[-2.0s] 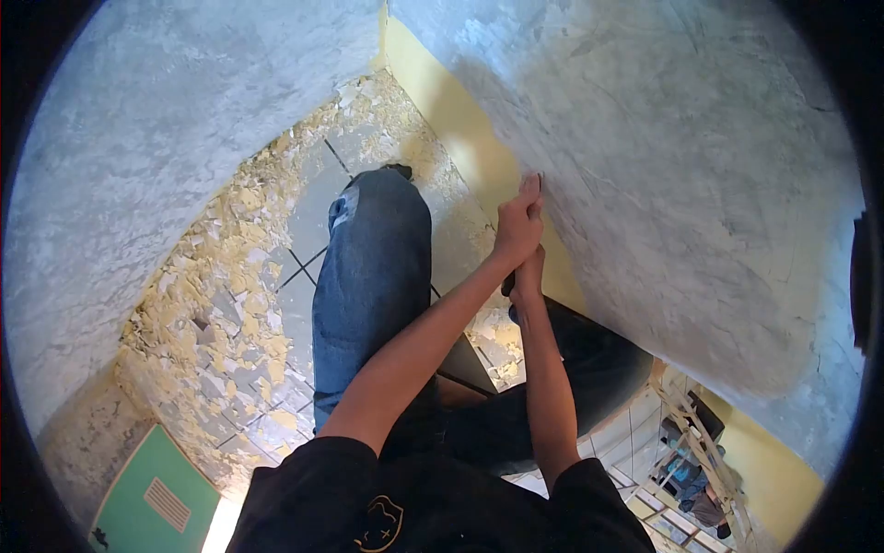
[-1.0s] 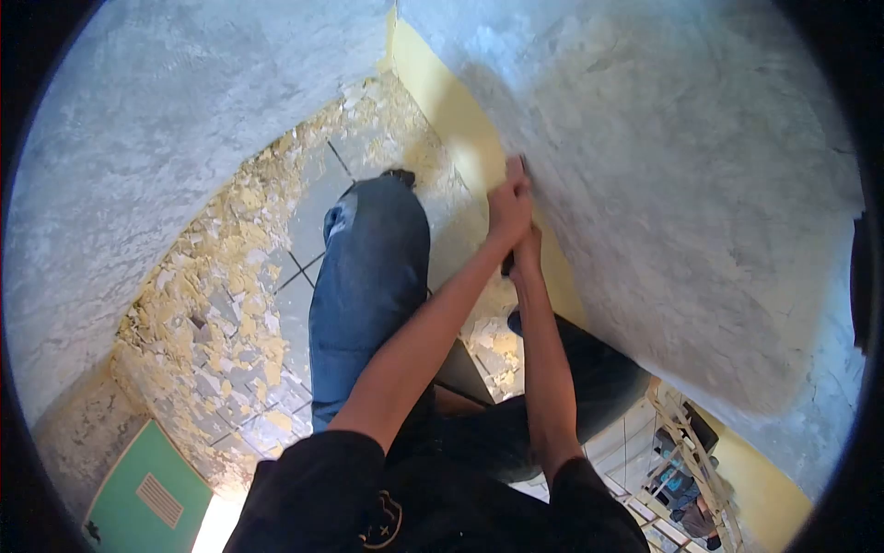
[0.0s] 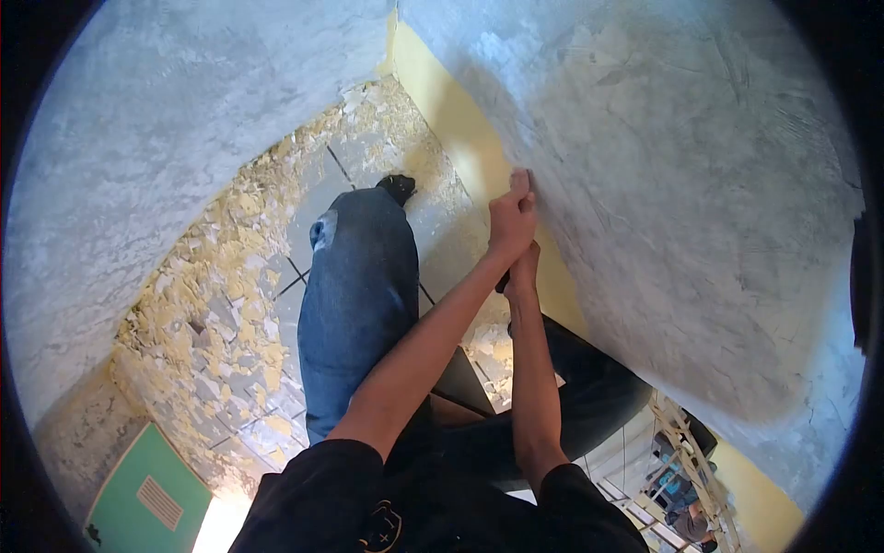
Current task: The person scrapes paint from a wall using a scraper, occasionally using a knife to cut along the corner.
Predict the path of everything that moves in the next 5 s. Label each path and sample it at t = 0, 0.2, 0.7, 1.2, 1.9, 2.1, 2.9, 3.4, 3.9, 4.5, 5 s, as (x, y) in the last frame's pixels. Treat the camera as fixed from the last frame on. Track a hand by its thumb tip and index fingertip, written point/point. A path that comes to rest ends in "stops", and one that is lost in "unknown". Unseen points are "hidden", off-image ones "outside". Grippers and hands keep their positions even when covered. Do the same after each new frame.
metal scraper with black handle: (519, 224) (522, 227) (509, 218) (487, 249) (504, 339) (510, 363) (525, 332) (503, 325) (518, 343) (538, 337) (590, 342)
low brown stool with dark frame: (459, 395) (459, 395) (459, 395) (459, 395) (459, 395) (459, 395) (459, 395) (440, 376) (472, 405) (490, 431) (490, 431)
left hand: (529, 185)/(526, 170) (527, 202)/(525, 180) (520, 190)/(521, 176) (493, 191)/(482, 168) (492, 348)/(494, 319) (504, 366)/(520, 339) (449, 326)/(432, 309) (408, 347)/(402, 342) (503, 393)/(502, 393) (510, 375)/(505, 367) (581, 352)/(573, 314)
right hand: (518, 219)/(508, 215) (506, 227)/(500, 223) (509, 213)/(498, 221) (483, 235)/(474, 249) (515, 357)/(521, 342) (513, 383)/(513, 370) (529, 355)/(538, 342) (509, 337)/(514, 327) (520, 352)/(526, 343) (543, 359)/(545, 334) (593, 365)/(591, 344)

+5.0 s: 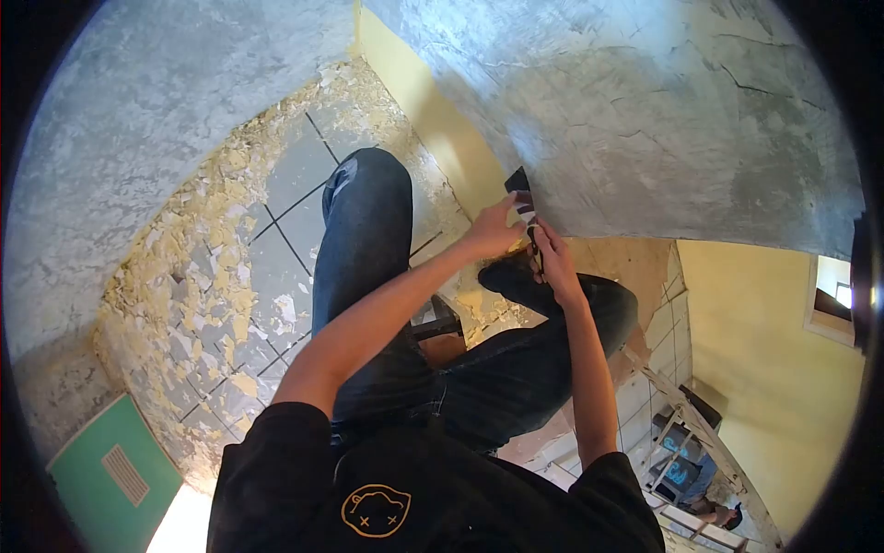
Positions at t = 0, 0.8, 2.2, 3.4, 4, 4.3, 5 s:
metal scraper with black handle: (528, 216) (519, 215) (524, 214) (481, 196) (494, 244) (526, 201) (521, 203)
left hand: (520, 226)/(508, 195) (527, 214)/(515, 190) (529, 226)/(518, 191) (507, 203)/(479, 172) (496, 259)/(478, 228) (546, 221)/(525, 194) (526, 212)/(518, 188)
right hand: (533, 233)/(532, 222) (521, 230)/(512, 221) (523, 229)/(521, 221) (484, 235)/(486, 208) (496, 264)/(500, 240) (537, 222)/(530, 208) (527, 222)/(517, 218)

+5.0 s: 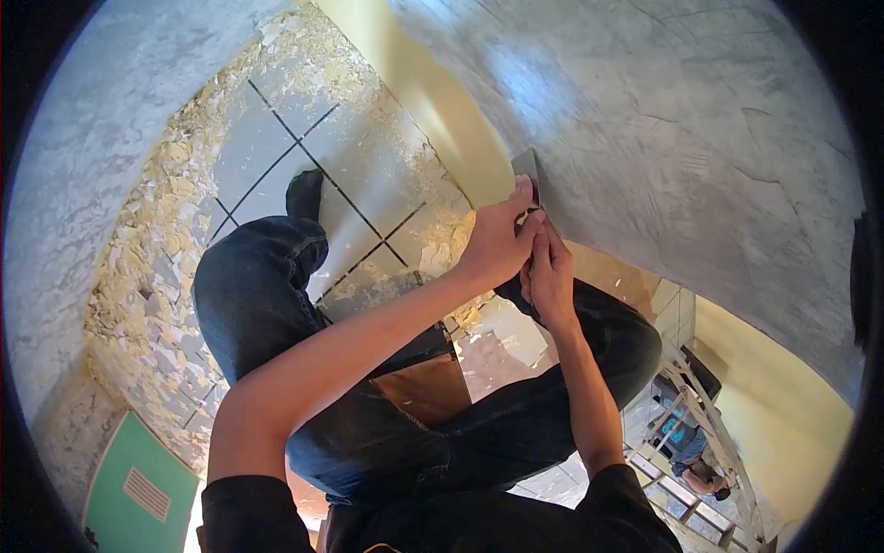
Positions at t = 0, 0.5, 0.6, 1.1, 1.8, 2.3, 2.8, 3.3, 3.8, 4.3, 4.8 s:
metal scraper with black handle: (530, 196) (530, 203) (522, 196) (528, 198) (521, 198) (521, 192) (526, 204) (515, 189) (523, 197) (504, 179) (514, 183)
left hand: (539, 213)/(526, 174) (530, 212)/(526, 172) (527, 210)/(520, 171) (529, 199)/(524, 152) (521, 201)/(518, 156) (517, 195)/(518, 153) (526, 210)/(523, 164) (515, 191)/(516, 148) (524, 185)/(526, 156) (509, 183)/(508, 158) (506, 173)/(511, 141)
right hand: (538, 226)/(523, 213) (532, 227)/(524, 213) (524, 220)/(517, 207) (530, 229)/(525, 211) (515, 227)/(518, 208) (519, 220)/(516, 205) (515, 227)/(517, 206) (507, 214)/(509, 196) (514, 215)/(517, 189) (496, 205)/(500, 182) (507, 203)/(511, 180)

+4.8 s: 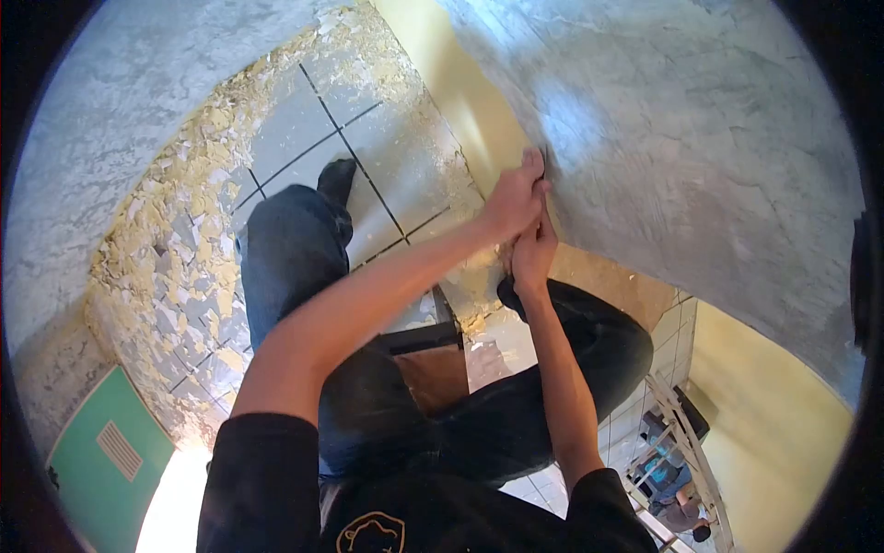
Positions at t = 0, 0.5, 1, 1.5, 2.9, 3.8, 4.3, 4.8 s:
metal scraper with black handle: (540, 191) (533, 179) (538, 191) (533, 181) (519, 147) (529, 175) stops
left hand: (535, 181)/(543, 153) (537, 162)/(530, 136) (537, 194)/(523, 172) (540, 191)/(543, 192) (526, 148)/(534, 156) (536, 176)/(534, 180) (535, 172)/(535, 180) (534, 161)/(530, 164)
right hand: (532, 208)/(537, 190) (517, 199)/(517, 185) (542, 213)/(533, 200) (534, 208)/(528, 197) (519, 171)/(515, 168) (526, 197)/(524, 182) (523, 201)/(520, 187) (529, 187)/(528, 173)

